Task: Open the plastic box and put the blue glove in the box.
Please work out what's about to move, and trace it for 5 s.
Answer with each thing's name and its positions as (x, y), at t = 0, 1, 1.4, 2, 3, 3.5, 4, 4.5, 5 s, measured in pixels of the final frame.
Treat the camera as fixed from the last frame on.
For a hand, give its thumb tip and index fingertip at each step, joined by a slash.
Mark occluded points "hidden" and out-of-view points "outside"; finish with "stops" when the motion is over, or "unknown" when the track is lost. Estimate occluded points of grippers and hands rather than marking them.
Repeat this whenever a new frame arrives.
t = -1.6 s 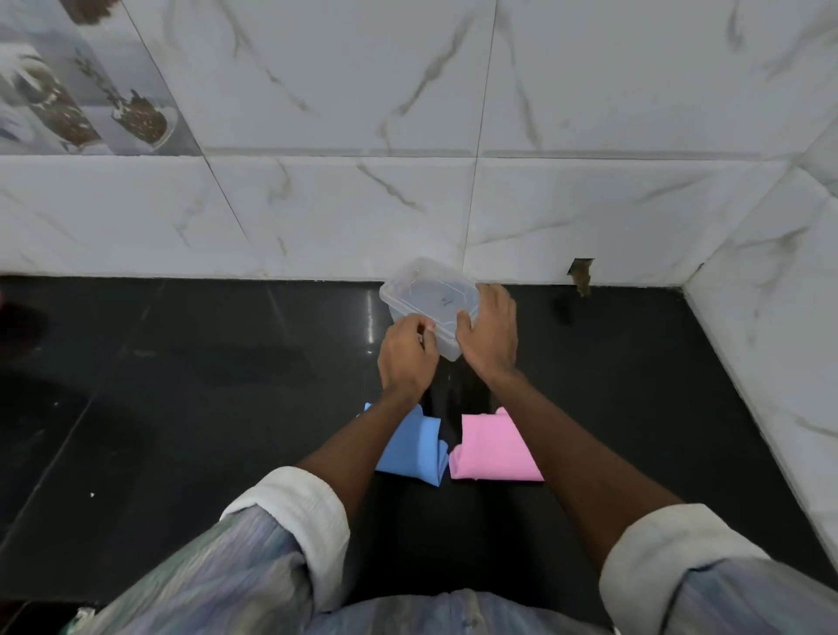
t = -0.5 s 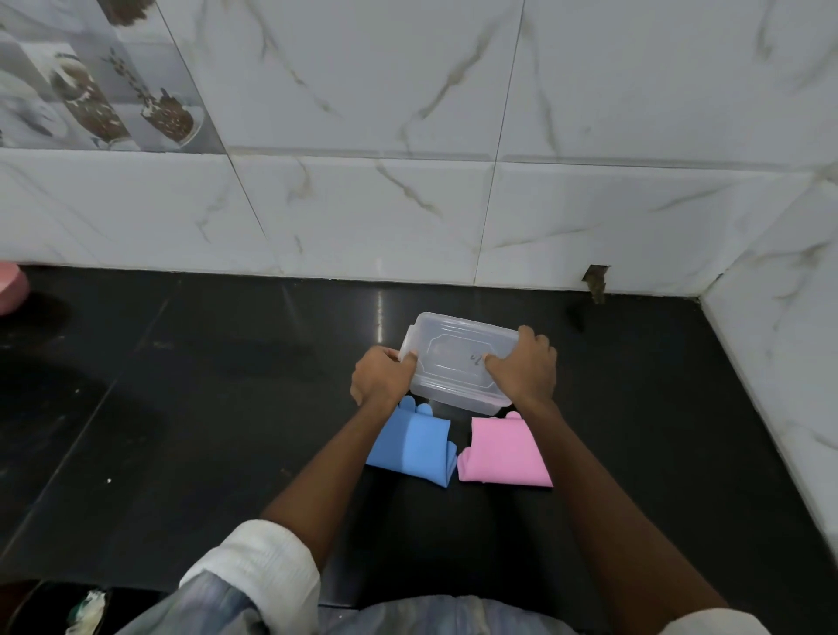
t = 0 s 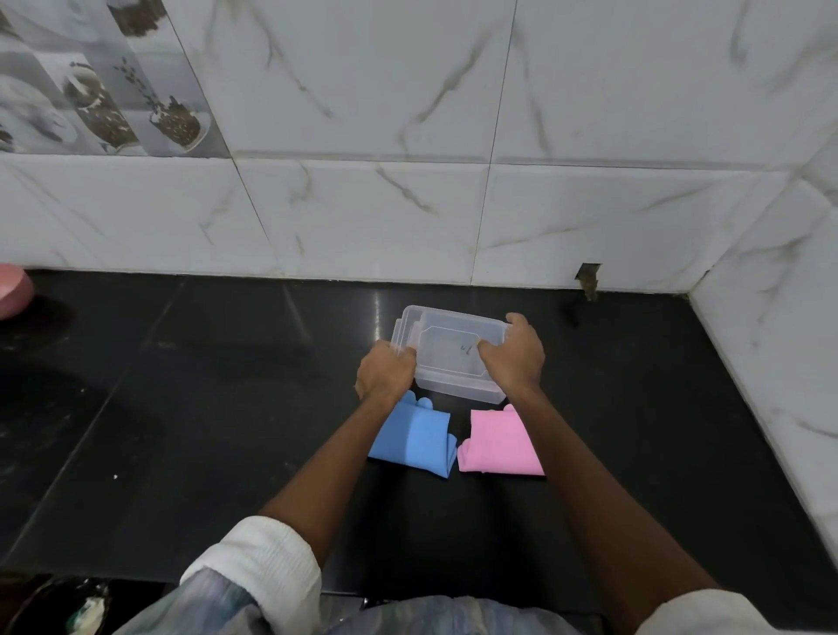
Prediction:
clear plastic box: (453, 365) (462, 360) (462, 360) (462, 360) (462, 360) (462, 360) (462, 360) (472, 350) (464, 368)
clear plastic lid: (453, 346) (343, 366) (336, 374) (302, 400) stops
folded blue glove: (415, 437) (415, 437) (404, 433) (416, 441) (448, 392) (454, 313) (472, 343) (465, 348) (466, 372)
left hand: (408, 344)/(399, 356) (310, 417)/(314, 411) (314, 429)/(326, 420) (377, 440)/(367, 429) (427, 364)/(431, 387) (435, 311)/(437, 316) (453, 335)/(455, 344) (454, 359)/(438, 346) (439, 365)/(434, 361)
right hand: (478, 344)/(505, 320) (376, 368)/(374, 377) (386, 417)/(388, 393) (397, 423)/(416, 406) (436, 361)/(441, 360) (511, 289)/(466, 331) (489, 347)/(501, 345) (482, 359)/(480, 351) (487, 374)/(489, 369)

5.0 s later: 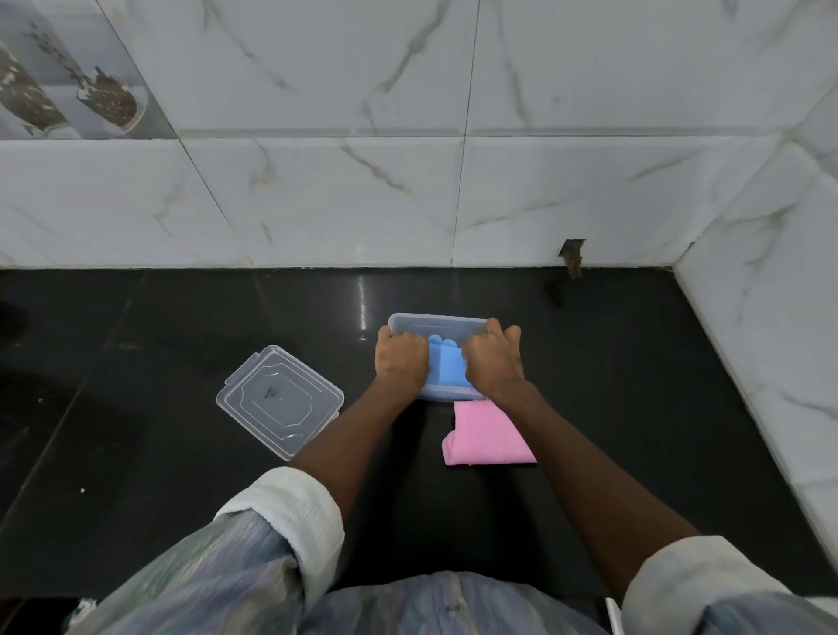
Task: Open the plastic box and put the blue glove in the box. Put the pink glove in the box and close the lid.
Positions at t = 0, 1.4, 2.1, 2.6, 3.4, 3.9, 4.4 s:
clear plastic box: (445, 357) (437, 375) stops
clear plastic lid: (279, 402) (279, 402) (279, 402) (279, 402) (276, 399) (279, 382) (396, 331)
folded blue glove: (446, 363) (425, 433) stops
folded pink glove: (487, 436) (479, 406) (442, 361) (437, 366) (432, 380) stops
left hand: (421, 354)/(415, 349) (462, 396)/(453, 397) (418, 343)/(397, 344) (412, 347)/(409, 345) (326, 425)/(309, 417) (287, 410)/(290, 392) (320, 330)/(330, 319)
right hand: (470, 360)/(472, 356) (494, 399)/(493, 383) (466, 359)/(472, 337) (464, 373)/(452, 334) (384, 415)/(364, 410) (361, 414)/(349, 392) (445, 346)/(448, 335)

